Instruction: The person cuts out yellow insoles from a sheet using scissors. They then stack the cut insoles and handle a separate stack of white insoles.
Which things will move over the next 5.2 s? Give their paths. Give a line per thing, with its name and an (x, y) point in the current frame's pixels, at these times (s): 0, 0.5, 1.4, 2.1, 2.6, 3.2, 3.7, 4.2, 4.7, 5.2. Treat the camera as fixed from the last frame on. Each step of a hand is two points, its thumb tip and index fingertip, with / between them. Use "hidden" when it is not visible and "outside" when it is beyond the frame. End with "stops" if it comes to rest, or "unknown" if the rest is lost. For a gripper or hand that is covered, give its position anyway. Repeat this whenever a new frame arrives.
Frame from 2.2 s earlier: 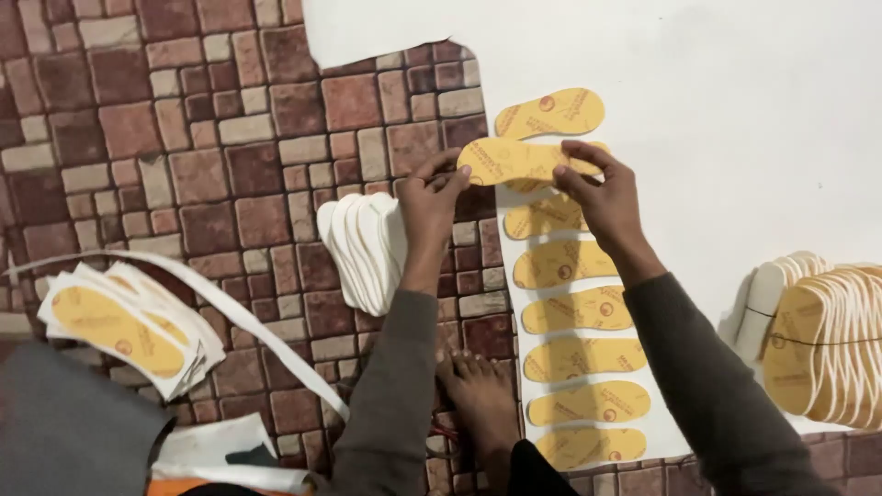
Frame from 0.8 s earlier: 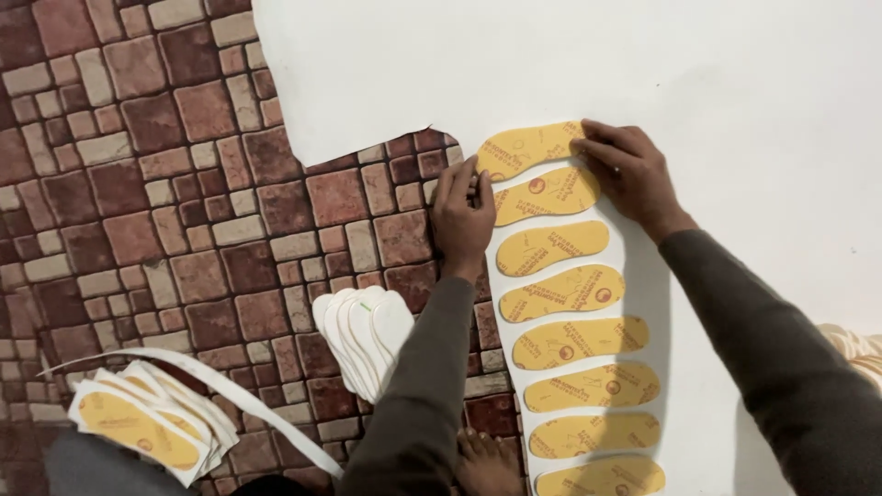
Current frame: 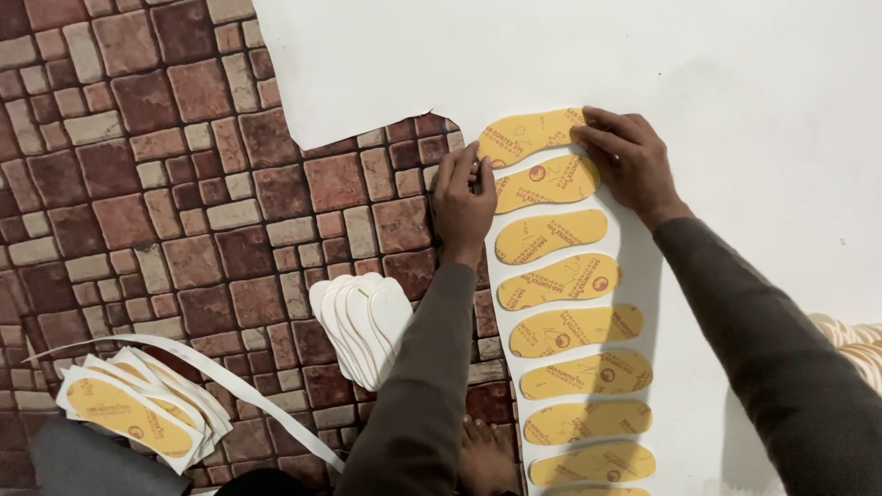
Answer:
yellow insole: (535, 134) (532, 136) (523, 163) (523, 163) (523, 163) hidden hidden hidden hidden hidden
red and black scissors: hidden hidden hidden (469, 361) (581, 422) outside outside outside outside outside
left hand: (486, 159)/(479, 143) (484, 161)/(479, 146) (438, 308)/(446, 296) (465, 322)/(461, 293) (592, 368)/(589, 359) outside outside outside outside outside
right hand: (586, 138)/(577, 129) (593, 135)/(579, 127) (391, 482)/(400, 486) (448, 380)/(453, 324) (597, 474)/(591, 435) outside outside outside outside outside

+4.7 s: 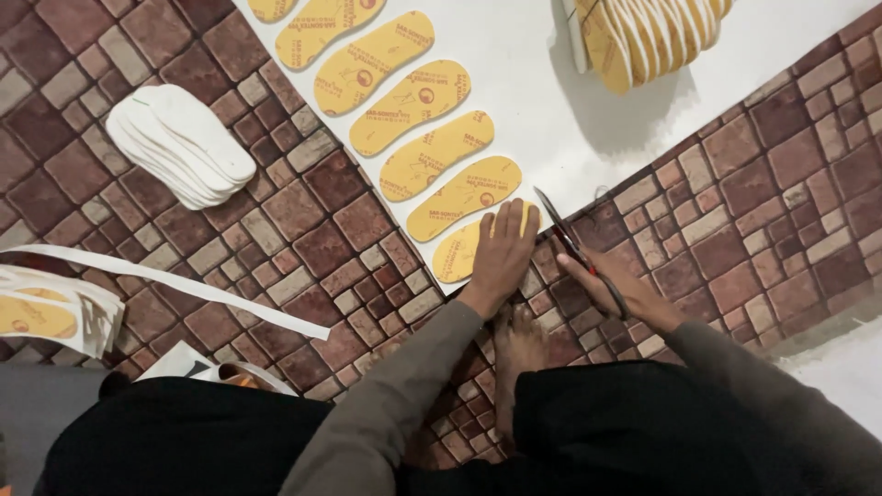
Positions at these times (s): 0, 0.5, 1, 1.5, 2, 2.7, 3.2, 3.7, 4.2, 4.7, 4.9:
red and black scissors: (575, 248) (566, 230) (543, 191) (533, 168) (514, 141) (513, 117) (491, 90) (468, 52) (461, 48) (469, 48) (460, 50)
left hand: (528, 231)/(533, 209) (525, 230)/(533, 202) (521, 234)/(530, 200) (517, 238)/(527, 202) (521, 241)/(525, 202) (376, 74)/(340, 43) (360, 78)/(325, 42) (360, 80)/(323, 41) (358, 80)/(320, 42) (350, 81)/(322, 43) (347, 80)/(322, 42)
right hand: (558, 258)/(553, 259) (545, 232)/(553, 257) (503, 180)/(506, 195) (509, 170)/(534, 209) (491, 143)/(514, 179) (495, 122)/(525, 149) (472, 92)/(502, 125) (445, 56)/(474, 91) (436, 82)/(472, 81) (447, 74)/(479, 88) (429, 80)/(467, 84)

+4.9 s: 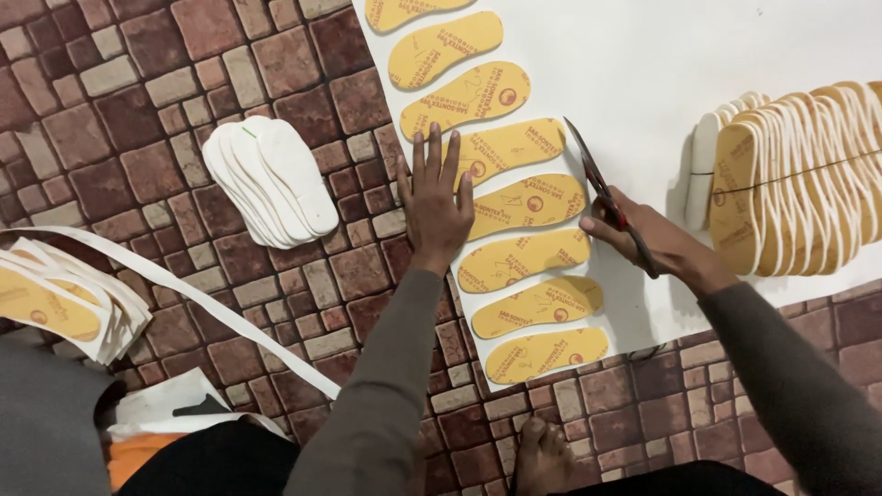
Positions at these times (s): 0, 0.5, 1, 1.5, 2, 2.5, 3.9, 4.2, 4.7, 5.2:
red and black scissors: (604, 194) (602, 195) (610, 168) (583, 141) (557, 92) (543, 56) outside outside outside outside
left hand: (469, 174)/(458, 133) (467, 174)/(459, 134) (467, 174)/(459, 134) (437, 103)/(417, 56) (435, 89)/(412, 40) (432, 81)/(407, 30) outside outside outside outside
right hand: (567, 217)/(592, 220) (575, 197)/(596, 235) (589, 171)/(617, 203) (552, 149)/(596, 170) (512, 90)/(556, 137) (510, 54)/(550, 104) outside/(493, 12) outside outside outside

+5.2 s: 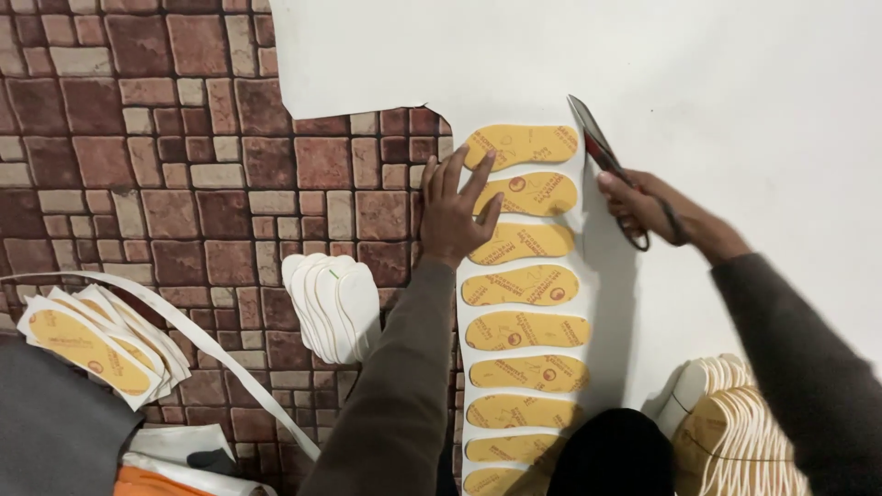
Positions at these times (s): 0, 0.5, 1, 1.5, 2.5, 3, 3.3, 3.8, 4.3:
red and black scissors: (613, 168) (620, 147) (601, 159) (631, 132) (595, 118) (563, 110) (538, 104) (522, 104) (551, 194)
right hand: (600, 178)/(607, 199) (621, 166)/(643, 184) (598, 163)/(606, 198) (627, 162)/(677, 150) (591, 153)/(626, 131) (558, 134)/(562, 129) (533, 139)/(530, 115) (525, 126)/(524, 107) (547, 223)/(562, 186)

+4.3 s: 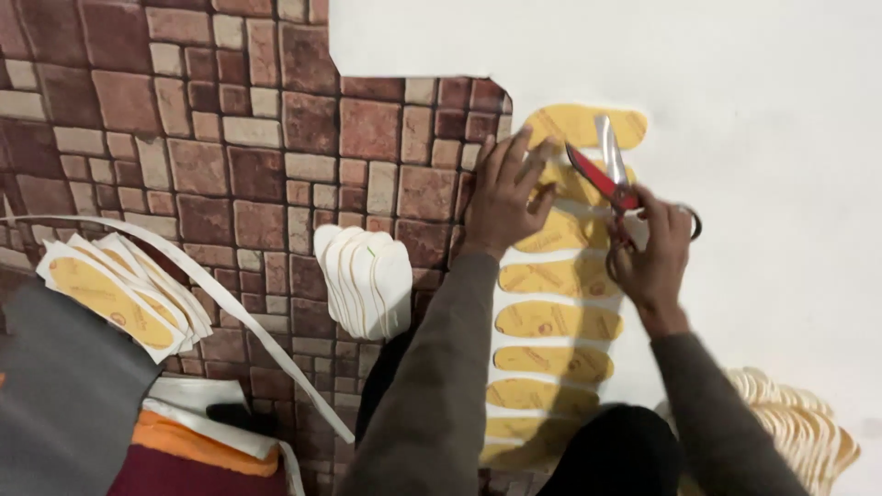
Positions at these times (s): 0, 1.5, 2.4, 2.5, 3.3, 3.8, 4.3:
yellow insole: (586, 127) hidden hidden hidden outside (855, 287) (842, 295)
red and black scissors: (620, 193) (614, 285) (774, 358) (816, 335) (729, 278) (578, 377) (548, 359)
white sheet strip with yellow insoles: (557, 314) (565, 327) (595, 322) (603, 307) (716, 237) (689, 242) (688, 251)
yellow insole on white backing: (524, 453) outside (457, 480) (460, 467) (531, 257) (521, 259) (519, 265)
left hand: (556, 180)/(556, 138) (514, 464)/(479, 435) (432, 477)/(451, 423) (435, 481)/(456, 431) (534, 290)/(495, 258) (531, 281)/(524, 278) (527, 277)/(518, 266)
right hand: (609, 223)/(636, 187) (582, 300)/(623, 286) (762, 316)/(786, 330) (829, 285)/(854, 307) (694, 277)/(730, 278) (559, 370)/(564, 370) (537, 343)/(526, 362)

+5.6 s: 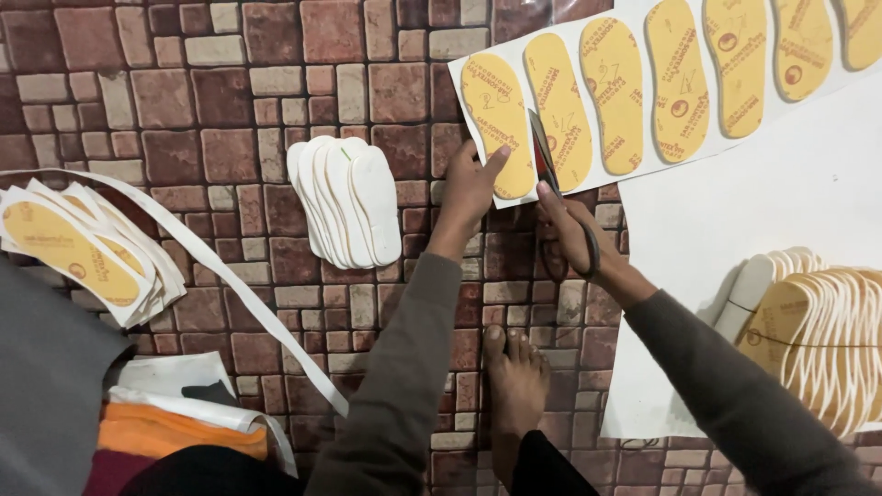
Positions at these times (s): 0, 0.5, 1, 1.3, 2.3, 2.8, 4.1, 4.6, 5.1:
yellow insole: (861, 28) (858, 16) (845, 4) (841, 8) outside (855, 82) (852, 76) (837, 53) (831, 36)
red and black scissors: (554, 190) (558, 151) (559, 113) (548, 96) (611, 164) (533, 296) (570, 221) (571, 209) (553, 178)
white sheet strip with yellow insoles: (675, 83) (673, 80) (667, 78) (666, 67) (704, 93) (657, 119) (655, 116) (662, 108) (659, 103)
yellow insole on white backing: (498, 124) (497, 123) (495, 124) (492, 123) (429, 133) stops
left hand: (509, 144)/(502, 143) (508, 141)/(499, 137) (504, 141)/(499, 136) (503, 143)/(499, 137) (573, 163)/(563, 164) (523, 176)/(491, 167) (519, 176)/(507, 174) (511, 176)/(499, 175) (504, 173)/(498, 172)
right hand: (525, 173)/(533, 223) (539, 148)/(551, 191) (536, 113)/(566, 152) (524, 98)/(557, 133) (559, 194)/(587, 184) (517, 297)/(491, 317) (556, 227)/(564, 266) (534, 200)/(560, 238) (531, 172)/(552, 216)

